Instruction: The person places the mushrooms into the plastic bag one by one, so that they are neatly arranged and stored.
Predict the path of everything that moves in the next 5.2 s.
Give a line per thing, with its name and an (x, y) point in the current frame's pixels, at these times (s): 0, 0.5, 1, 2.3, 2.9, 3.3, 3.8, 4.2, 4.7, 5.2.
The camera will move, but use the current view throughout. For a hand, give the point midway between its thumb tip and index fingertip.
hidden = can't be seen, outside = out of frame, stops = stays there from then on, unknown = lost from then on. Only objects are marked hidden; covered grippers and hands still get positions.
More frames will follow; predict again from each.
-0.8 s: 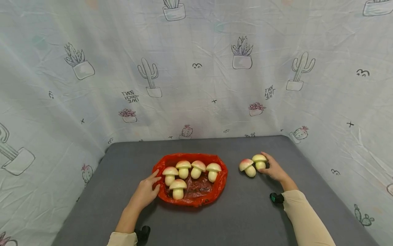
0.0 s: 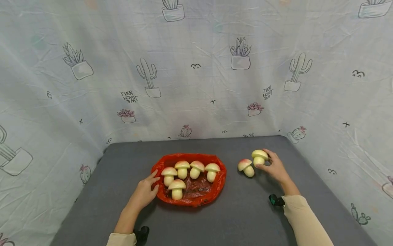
cream mushroom with pink-tinted cap: (260, 158) (244, 159) (211, 175) (192, 187) stops
cream mushroom with pink-tinted cap: (246, 167) (246, 167) (246, 167) (246, 167) (246, 167) (246, 167) (247, 167) (247, 167) (241, 167) (224, 174)
right hand: (259, 157) (244, 160) (208, 175) (190, 185) (229, 164) (243, 164) (244, 167) (245, 166) (240, 167) (221, 175)

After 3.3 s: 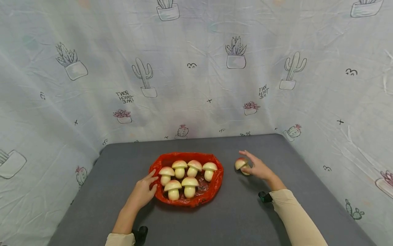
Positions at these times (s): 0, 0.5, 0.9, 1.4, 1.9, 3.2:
cream mushroom with pink-tinted cap: (243, 166) (243, 165) (243, 165) (238, 166) (221, 173) (202, 185)
right hand: (239, 162) (240, 165) (242, 165) (236, 166) (218, 174) (201, 183)

